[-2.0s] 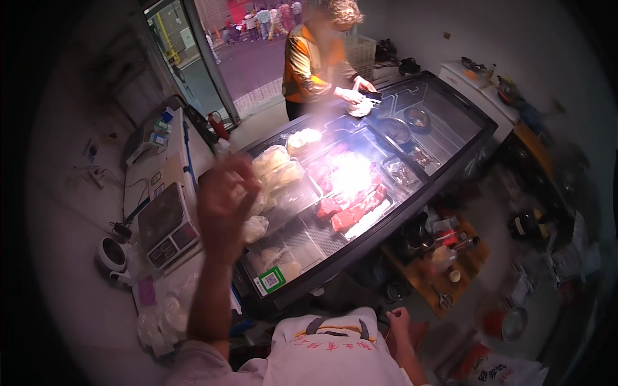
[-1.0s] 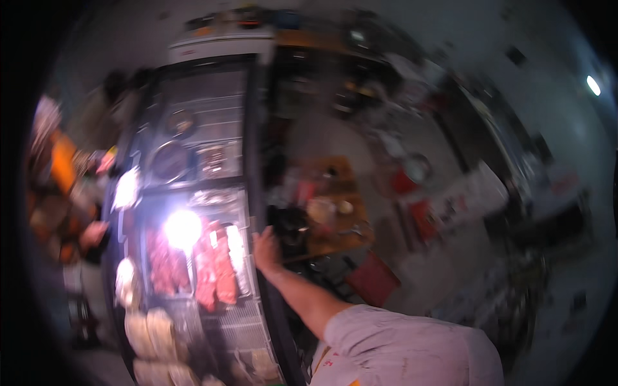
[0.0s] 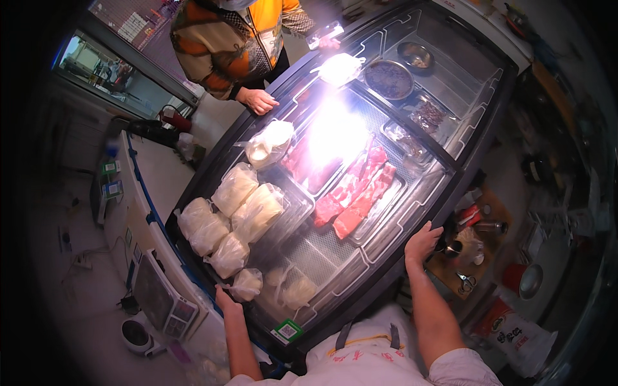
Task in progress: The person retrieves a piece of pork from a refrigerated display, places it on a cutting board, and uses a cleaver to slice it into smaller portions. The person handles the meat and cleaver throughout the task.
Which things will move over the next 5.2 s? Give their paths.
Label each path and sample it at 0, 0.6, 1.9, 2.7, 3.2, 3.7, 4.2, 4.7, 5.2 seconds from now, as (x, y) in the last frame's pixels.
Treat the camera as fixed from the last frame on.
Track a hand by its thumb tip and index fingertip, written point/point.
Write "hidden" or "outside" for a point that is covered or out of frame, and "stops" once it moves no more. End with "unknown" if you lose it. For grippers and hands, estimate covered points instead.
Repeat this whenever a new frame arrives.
sliding glass lid with green QR sticker: (309, 207) (312, 203) (322, 200) (320, 198) (320, 198) (320, 198) (320, 198) (316, 199) (326, 192)
small white plastic bag of food: (269, 143) (269, 143) (269, 143) (269, 143) (305, 111) (310, 127) (319, 130) stops
left hand: (215, 284)/(224, 282) (220, 280)/(229, 278) (231, 267)/(239, 269) (241, 231)/(235, 226) (303, 106)/(293, 104) (304, 112)/(304, 122) (260, 148)/(264, 154) (240, 276)/(246, 274) (244, 266)/(244, 256)

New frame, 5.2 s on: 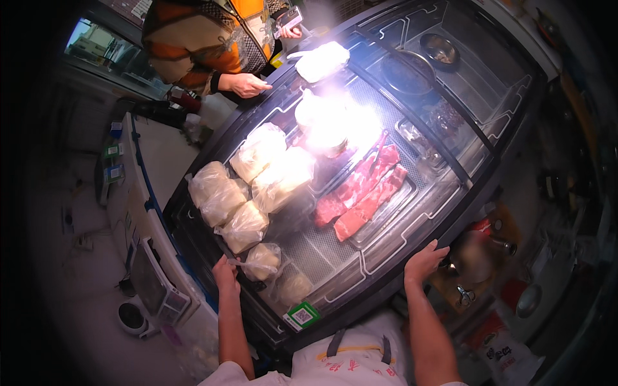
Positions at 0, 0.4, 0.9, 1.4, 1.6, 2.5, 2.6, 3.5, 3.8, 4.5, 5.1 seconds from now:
sliding glass lid with green QR sticker: (328, 188) (335, 187) (346, 182) (358, 174) (351, 177) (302, 232) (303, 228) (318, 241) stops
left hand: (233, 263)/(234, 252) (242, 259)/(242, 248) (268, 234)/(267, 237) (281, 218)/(281, 220) (279, 224)/(279, 227) (218, 289)/(219, 289) (216, 290)/(218, 289) outside outside (548, 329)/(546, 328) (578, 201)/(577, 198)
right hand: (436, 242)/(448, 247) (436, 245)/(447, 249) (429, 253)/(439, 256) (413, 255)/(419, 262) (415, 260)/(421, 266) (423, 268)/(427, 274) (425, 266)/(428, 271) outside outside (530, 352)/(528, 353) (597, 200)/(595, 200)

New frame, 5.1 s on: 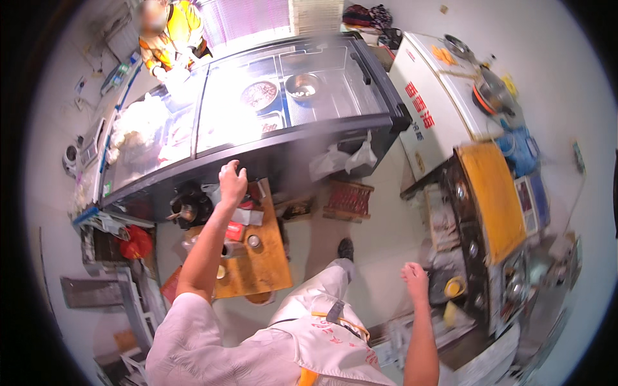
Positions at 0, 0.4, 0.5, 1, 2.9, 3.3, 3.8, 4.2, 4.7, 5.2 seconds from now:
metal tray of pork: (187, 125) (187, 125) (187, 125) (187, 125) (231, 126) (237, 127) (235, 125) (244, 124) (257, 131) (291, 115)
long pork strip with skin: hidden hidden hidden hidden (243, 85) (243, 85) (243, 85) (249, 82) (255, 78) (286, 65)
sliding glass lid with black handle: (290, 96) (290, 96) (290, 96) (314, 99) (252, 99) stops
left hand: (245, 170)/(238, 161) (300, 125)/(282, 131) (304, 118)/(287, 126) (316, 109)/(299, 115) (279, 125)/(281, 137) (279, 124)/(280, 137) (278, 124)/(279, 137) (280, 125)/(281, 138) (280, 120)/(283, 131) (282, 120)/(286, 133)
right hand: (407, 270)/(406, 270) (392, 95)/(392, 95) (387, 76)/(391, 76) (379, 68)/(385, 70) (256, 103)/(256, 106) (257, 104)/(256, 107) (259, 103)/(257, 105) (263, 101)/(261, 104) (276, 98)/(272, 99) (310, 85)/(302, 86)

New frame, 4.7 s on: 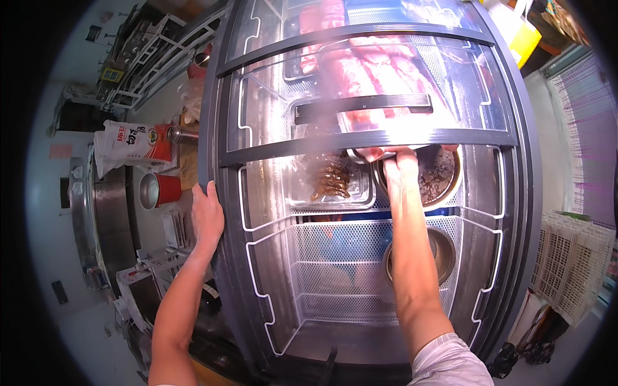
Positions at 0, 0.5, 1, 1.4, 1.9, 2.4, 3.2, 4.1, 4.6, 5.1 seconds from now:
metal tray of pork: (384, 101) (385, 177) (405, 297) (417, 376) (426, 382) (408, 353) (354, 286) (352, 274) (351, 266) (351, 266)
long pork strip with skin: (425, 92) (429, 187) (453, 335) outside outside outside (391, 316) (397, 295) stops
sliding glass lid with black handle: (362, 77) (362, 77) (362, 77) (346, 73) (349, 163) (350, 243) (361, 249) (364, 227) stops
left hand: (210, 183)/(203, 187) (206, 187)/(201, 192) (207, 192)/(190, 181) (321, 138)/(314, 107) (328, 317)/(328, 299) outside outside outside outside (233, 350)/(221, 343)
right hand: (388, 145)/(392, 135) (382, 235)/(392, 214) (395, 368)/(407, 347) outside outside outside (364, 383)/(367, 367) outside outside outside

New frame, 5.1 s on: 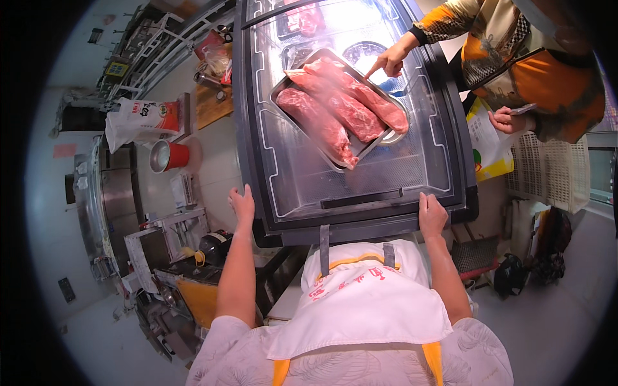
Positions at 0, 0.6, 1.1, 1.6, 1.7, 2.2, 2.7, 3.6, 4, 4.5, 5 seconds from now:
long pork strip with skin: (362, 94) (361, 95) (324, 37) (348, 92) (351, 92) (362, 85) (366, 77) (362, 81) (359, 83) stops
left hand: (248, 186)/(237, 188) (251, 188)/(243, 188) (251, 190)/(242, 190) (253, 190)/(242, 189) (253, 192)/(241, 190) (257, 191)/(246, 189) (274, 167)/(261, 164) (254, 181)/(249, 188) stops
right hand: (423, 194)/(427, 203) (384, 113)/(387, 118) (329, 23)/(334, 22) (396, 122)/(391, 117) (401, 122)/(397, 116) (401, 111)/(413, 97) (412, 103)/(421, 89) (404, 111)/(412, 95) (399, 114)/(408, 100) (399, 114)/(409, 102) (402, 106)/(406, 105)

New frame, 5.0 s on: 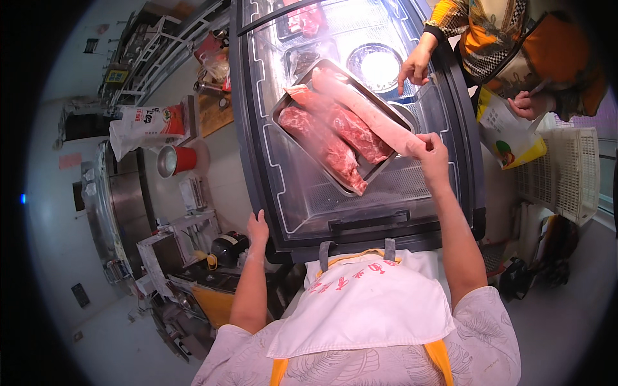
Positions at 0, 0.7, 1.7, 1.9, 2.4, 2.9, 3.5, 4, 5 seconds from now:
long pork strip with skin: (367, 111) (360, 103) (370, 97) (366, 94) (369, 101) (369, 96) (373, 111) (353, 110) (353, 110)
left hand: (262, 210)/(256, 213) (304, 172)/(307, 175) (384, 137)/(388, 129) (384, 132)/(388, 127) (386, 138)/(387, 138) (357, 112)/(357, 112) (253, 189)/(260, 201) (249, 193)/(253, 195) (246, 192)/(243, 196)
right hand: (410, 142)/(415, 139) (400, 143)/(406, 142) (345, 51)/(343, 72) (435, 116)/(417, 130) (400, 149)/(402, 136) (400, 148)/(411, 123) (404, 157)/(417, 136) (404, 175)/(415, 167) (394, 156)/(403, 156)

